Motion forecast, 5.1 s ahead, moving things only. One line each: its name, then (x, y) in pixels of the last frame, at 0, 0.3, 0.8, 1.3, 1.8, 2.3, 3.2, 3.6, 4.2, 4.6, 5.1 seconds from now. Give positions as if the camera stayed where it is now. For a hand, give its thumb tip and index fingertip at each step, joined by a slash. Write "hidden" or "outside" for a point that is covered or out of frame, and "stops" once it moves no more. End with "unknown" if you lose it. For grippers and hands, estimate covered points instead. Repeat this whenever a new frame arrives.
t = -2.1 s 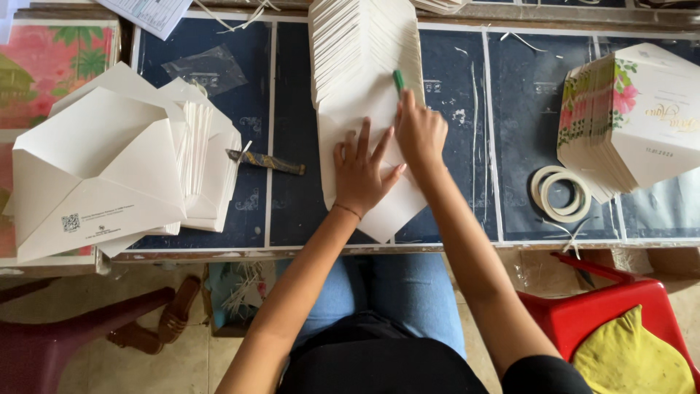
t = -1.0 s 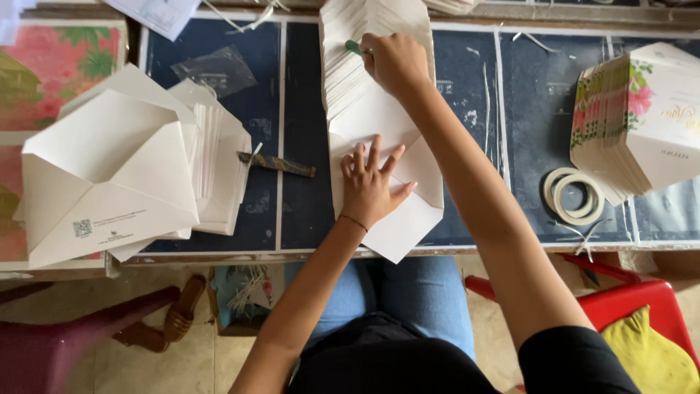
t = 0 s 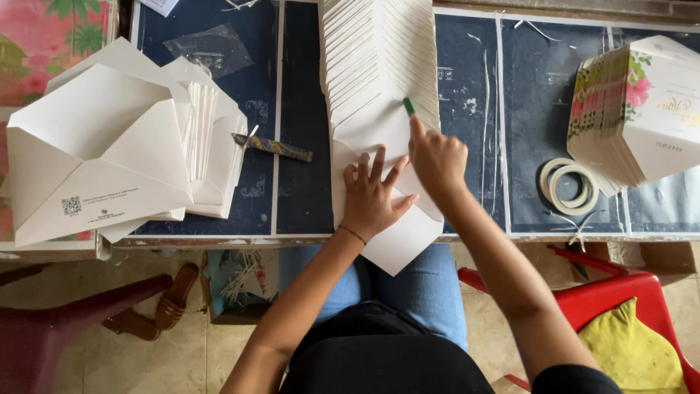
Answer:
green stick tool: (410, 108) (415, 72) (428, 104) (426, 119) (422, 110) (380, 73) (444, 117) (426, 109) (410, 112) (409, 112) outside
left hand: (413, 198)/(404, 158) (413, 200)/(404, 160) (414, 202)/(407, 161) (416, 199)/(404, 159) (416, 189)/(404, 147) (419, 186)/(403, 145) (416, 194)/(405, 154) (416, 194)/(403, 154) (413, 190)/(401, 154) (408, 181)/(400, 153) (411, 183)/(411, 109)
right hand: (415, 135)/(414, 119) (419, 98)/(422, 86) (428, 131)/(432, 117) (430, 141)/(430, 123) (427, 132)/(429, 118) (388, 78)/(395, 82) (441, 130)/(448, 124) (419, 120)/(435, 114) (416, 123)/(419, 113) (418, 124)/(418, 108) outside

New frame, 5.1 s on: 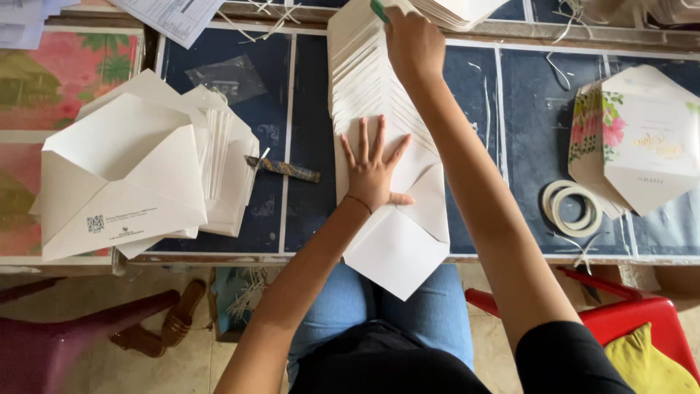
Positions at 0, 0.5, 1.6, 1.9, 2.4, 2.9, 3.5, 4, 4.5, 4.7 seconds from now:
green stick tool: (380, 11) (372, 111) (377, 82) (413, 57) (412, 119) (410, 138) (422, 175) (475, 130) (486, 149) (486, 149)
fanned stack of white envelopes: (386, 144) (388, 149) (390, 164) (392, 160) (393, 164) (392, 165) (391, 171) stops
left hand: (412, 204)/(412, 134) (420, 222)/(406, 153) (421, 240)/(416, 171) (423, 242)/(418, 175) (423, 251)/(415, 184) (423, 255)/(414, 187) (422, 260)/(414, 190) (427, 247)/(415, 192) stops
right hand: (392, 27)/(392, 19) (382, 130)/(374, 99) (390, 90)/(386, 92) (425, 72)/(420, 72) (422, 135)/(422, 122) (423, 150)/(424, 140) (425, 204)/(419, 181) (465, 153)/(468, 136) (388, 139)/(391, 134) (390, 133)/(394, 132)

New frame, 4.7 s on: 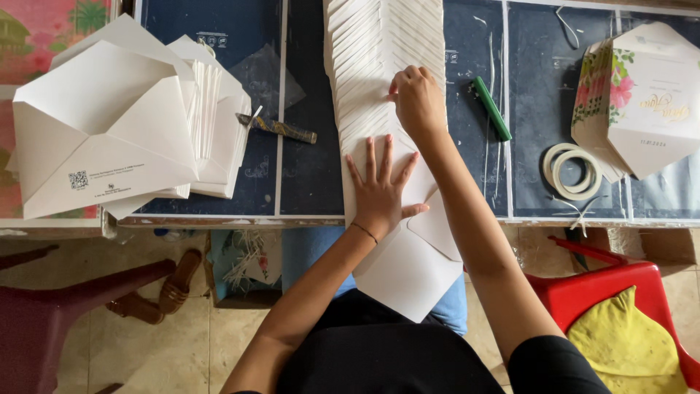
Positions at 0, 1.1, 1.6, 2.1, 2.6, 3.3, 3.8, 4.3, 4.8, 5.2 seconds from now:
knife with wrapped handle: (278, 128) (278, 128) (278, 128) (266, 123) (372, 115) (436, 175) (428, 107) hidden hidden hidden
bunch of white tape backing strips: hidden hidden hidden hidden hidden hidden (412, 117) (465, 53) (387, 105) (384, 138)
left hand: (429, 207)/(418, 151) (425, 188)/(416, 147) (422, 190)/(415, 150) (410, 188)/(401, 148) (422, 200)/(412, 155) (420, 201)/(399, 145) (427, 201)/(394, 144) (414, 187)/(392, 142) (417, 194)/(379, 129) (412, 195)/(378, 128)
right hand: (390, 92)/(395, 92) (423, 33)/(435, 36) (415, 41)/(416, 25) (277, 137)/(258, 104) (372, 135)/(361, 104) (432, 184)/(435, 167) (425, 112)/(432, 93) (486, 58)/(484, 49) (409, 118)/(398, 100) (404, 139)/(401, 121)

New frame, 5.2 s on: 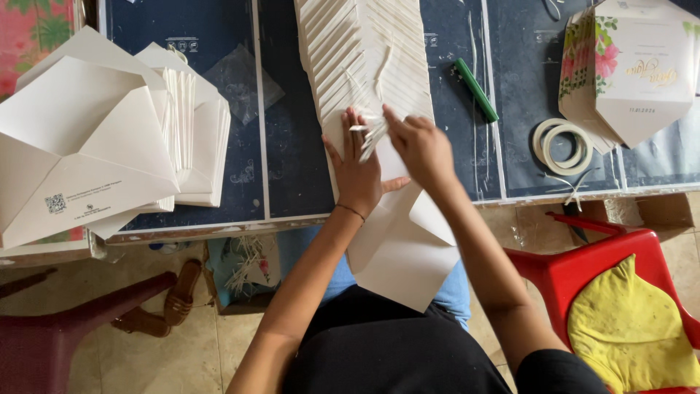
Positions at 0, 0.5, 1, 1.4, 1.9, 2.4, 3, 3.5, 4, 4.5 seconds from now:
bunch of white tape backing strips: (370, 129) (368, 110) (365, 84) (391, 74) (386, 6) (349, 7) (306, 9) (357, 27) (321, 114) (352, 45)
left hand: (404, 184)/(362, 120) (400, 181)/(365, 125) (396, 185)/(364, 119) (412, 184)/(375, 100) (412, 189)/(373, 102) (408, 189)/(371, 104) (407, 191)/(373, 103) (410, 186)/(380, 129) (403, 180)/(391, 164) (404, 181)/(391, 160)
right hand: (389, 129)/(385, 110) (384, 117)/(385, 95) (387, 101)/(389, 77) (409, 89)/(413, 68) (398, 17)/outside outside (324, 9)/outside (370, 19)/(383, 18) (349, 110)/(331, 91) (360, 23)/(379, 42)

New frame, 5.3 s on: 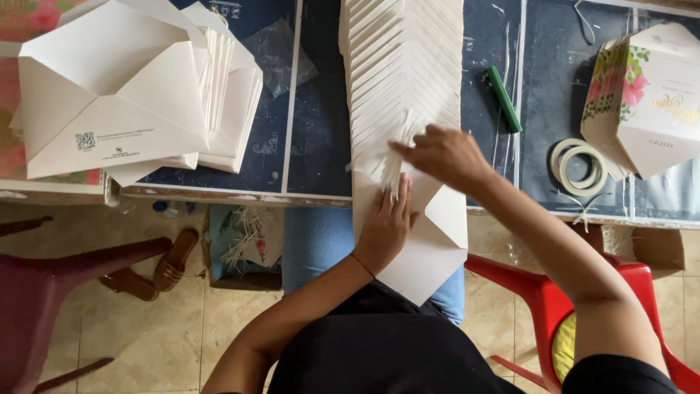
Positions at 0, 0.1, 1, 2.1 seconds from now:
bunch of white tape backing strips: (394, 156) (379, 167) (307, 184) hidden
left hand: (421, 210)/(411, 183) (421, 212)/(412, 186) (310, 220)/(314, 225) (407, 198)/(400, 180)
right hand: (411, 151)/(394, 142) (395, 164)/(382, 157) (306, 210)/(316, 236) (507, 104)/(519, 108)

